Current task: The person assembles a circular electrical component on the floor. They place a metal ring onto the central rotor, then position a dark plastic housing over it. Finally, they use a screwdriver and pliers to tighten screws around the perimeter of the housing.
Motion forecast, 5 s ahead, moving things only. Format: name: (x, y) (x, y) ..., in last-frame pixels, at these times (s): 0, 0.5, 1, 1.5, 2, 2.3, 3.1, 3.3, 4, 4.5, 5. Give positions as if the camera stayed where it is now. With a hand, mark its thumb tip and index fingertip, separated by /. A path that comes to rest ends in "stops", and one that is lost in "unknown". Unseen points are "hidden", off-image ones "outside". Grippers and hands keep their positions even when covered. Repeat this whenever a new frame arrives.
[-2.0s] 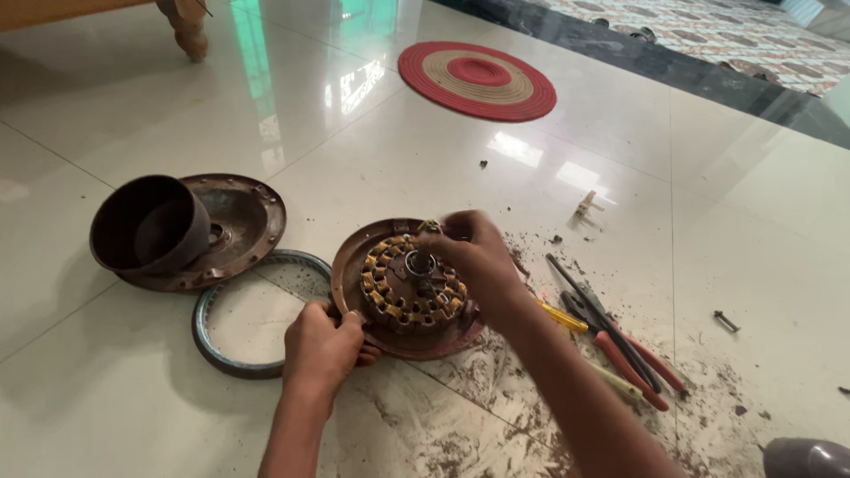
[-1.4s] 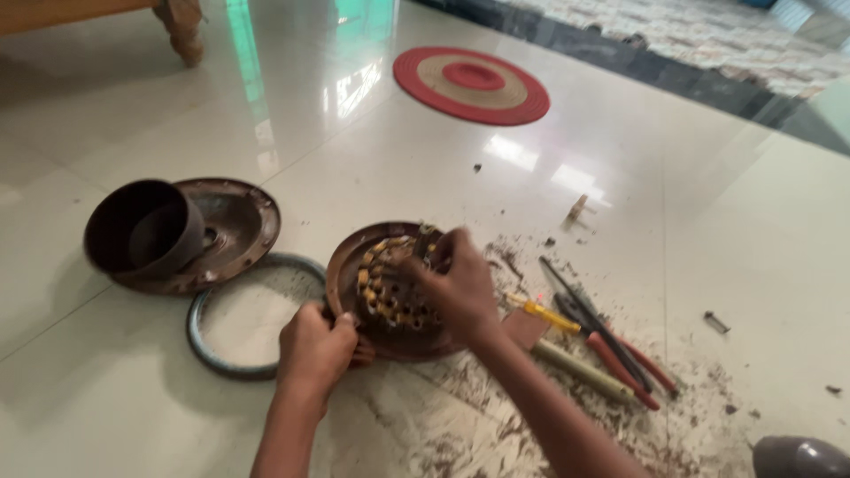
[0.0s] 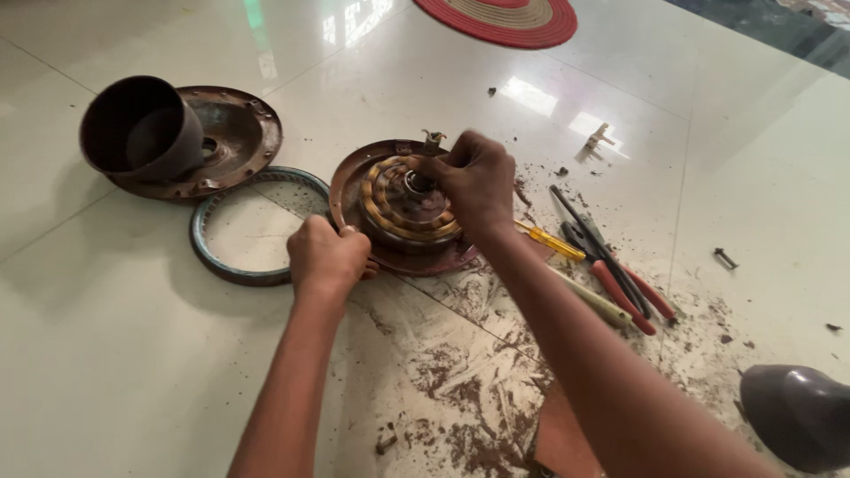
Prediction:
brown fan motor housing with coil stator and shaft: (409, 207) (412, 209) (412, 213) (411, 213) (416, 217) (411, 219) (416, 220) (416, 219) (417, 219) (422, 214) (438, 203)
left hand: (351, 232)/(343, 246) (353, 234)/(338, 244) (357, 241)/(346, 252) (358, 242)/(341, 249) (358, 248)/(343, 254) (359, 248)/(345, 254) (359, 246)/(343, 251) (360, 245)/(345, 250) (359, 249)/(349, 255) (374, 227)/(372, 235) (413, 219)/(410, 220)
right hand: (414, 166)/(445, 175) (420, 172)/(414, 161) (405, 170)/(429, 156) (417, 175)/(430, 169) (433, 185)/(429, 164) (416, 176)/(441, 174) (428, 183)/(423, 165) (431, 179)/(423, 157) (425, 178)/(439, 173) (434, 161)/(438, 172) (458, 250)/(453, 197)

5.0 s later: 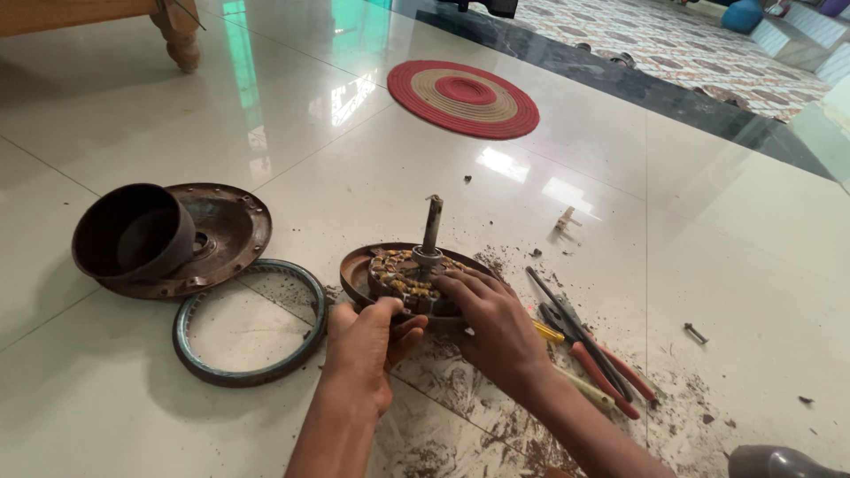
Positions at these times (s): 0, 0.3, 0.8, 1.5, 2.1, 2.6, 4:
brown fan motor housing with coil stator and shaft: (421, 281) (417, 277) (464, 264) (429, 293) (435, 276) (423, 295) (417, 286)
left hand: (398, 299)/(394, 299) (385, 256)/(384, 269) (365, 250)/(410, 254) (359, 252)/(371, 255) (370, 243)/(370, 250) (365, 244)/(364, 255) (352, 249)/(366, 254)
right hand: (442, 327)/(435, 275) (452, 319)/(438, 268) (525, 229)/(505, 223) (478, 226)/(470, 246) (507, 228)/(485, 249) (484, 236)/(475, 268) (481, 237)/(464, 259)

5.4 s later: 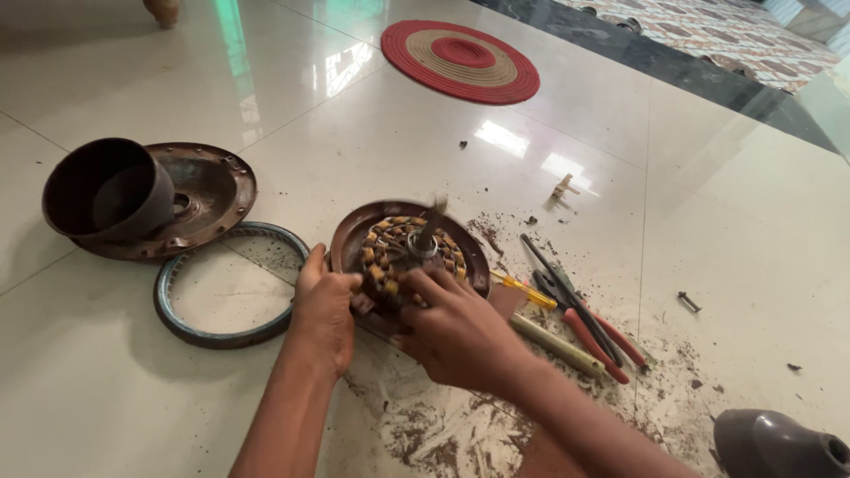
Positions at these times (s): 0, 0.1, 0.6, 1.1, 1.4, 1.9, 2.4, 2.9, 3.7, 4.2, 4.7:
silver-blue metal rotor ring: (234, 284) (234, 284) (234, 284) (234, 284) (234, 284) (234, 284) (234, 284) (234, 284) (245, 301) (348, 268) (421, 261)
left hand: (359, 282)/(321, 254) (342, 288)/(305, 249) (352, 293)/(337, 296) (345, 300)/(344, 310) (343, 301)/(347, 307) (351, 306)/(359, 311) (326, 293)/(335, 299) (202, 254)/(205, 233) (174, 258)/(185, 236) (228, 203)/(276, 240) (349, 272)/(361, 280)
right hand: (391, 340)/(407, 328) (428, 287)/(431, 296) (425, 233)/(413, 215) (402, 217)/(409, 209) (394, 220)/(429, 204) (411, 230)/(416, 227) (411, 234)/(432, 231) (412, 248)/(423, 237) (254, 366)/(255, 348) (428, 224)/(415, 247) (471, 232)/(474, 244)

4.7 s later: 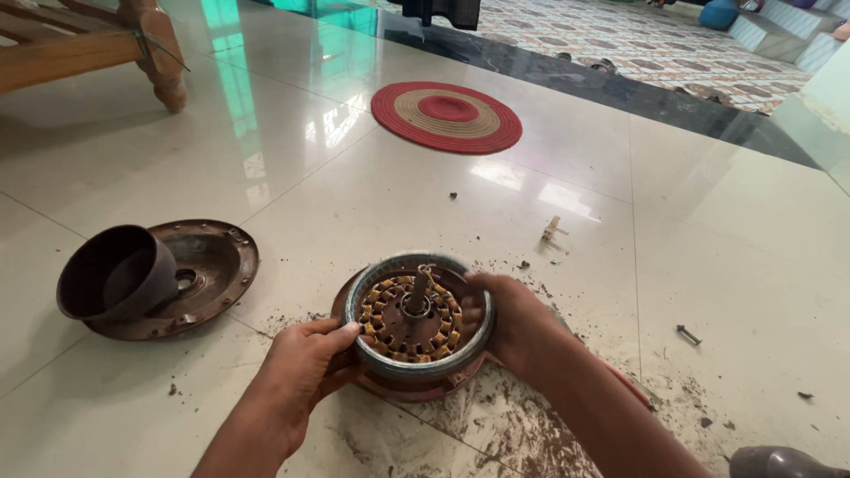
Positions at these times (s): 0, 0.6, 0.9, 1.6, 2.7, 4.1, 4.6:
left hand: (351, 327)/(363, 333) (351, 347)/(349, 339) (344, 318)/(361, 334) (364, 318)/(349, 334) (357, 365)/(373, 365) (363, 365)/(381, 360) (376, 362)/(395, 365)
right hand: (468, 278)/(471, 289) (466, 308)/(466, 313) (460, 305)/(467, 303) (459, 308)/(473, 305) (464, 317)/(457, 290) (431, 294)/(406, 276) (417, 281)/(428, 274)

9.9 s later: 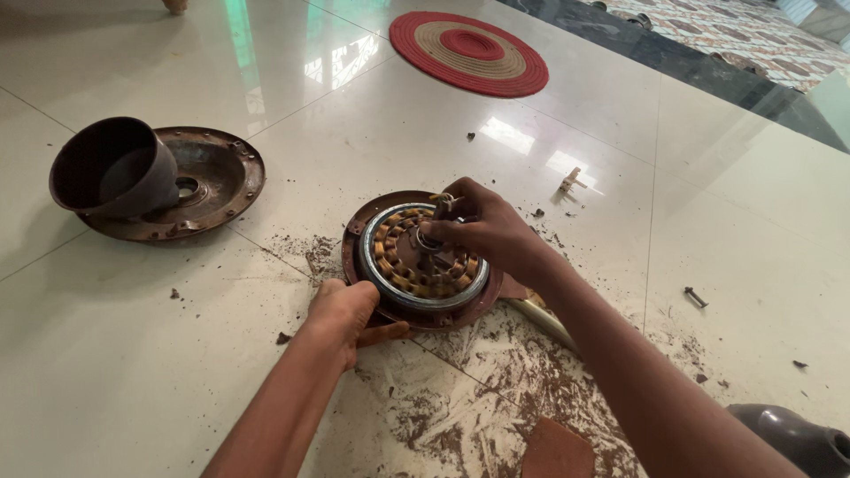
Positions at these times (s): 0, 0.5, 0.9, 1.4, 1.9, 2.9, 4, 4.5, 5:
brown fan motor housing with coil stator and shaft: (422, 260) (420, 262) (423, 264) (423, 264) (423, 264) (424, 267) (440, 275) (442, 288) (442, 289)
left hand: (380, 303)/(393, 304) (379, 299)/(393, 297) (378, 303)/(374, 301) (373, 306)/(374, 305) (364, 294)/(357, 302) (360, 285)/(341, 278) (370, 315)/(350, 271) (372, 302)/(362, 269) (369, 297)/(369, 287)
right hand: (427, 230)/(437, 215) (421, 235)/(430, 222) (460, 259)/(482, 248) (478, 274)/(491, 274) (470, 279)/(489, 283) (423, 206)/(418, 210) (444, 191)/(451, 226) (429, 192)/(457, 219) (434, 203)/(445, 234)

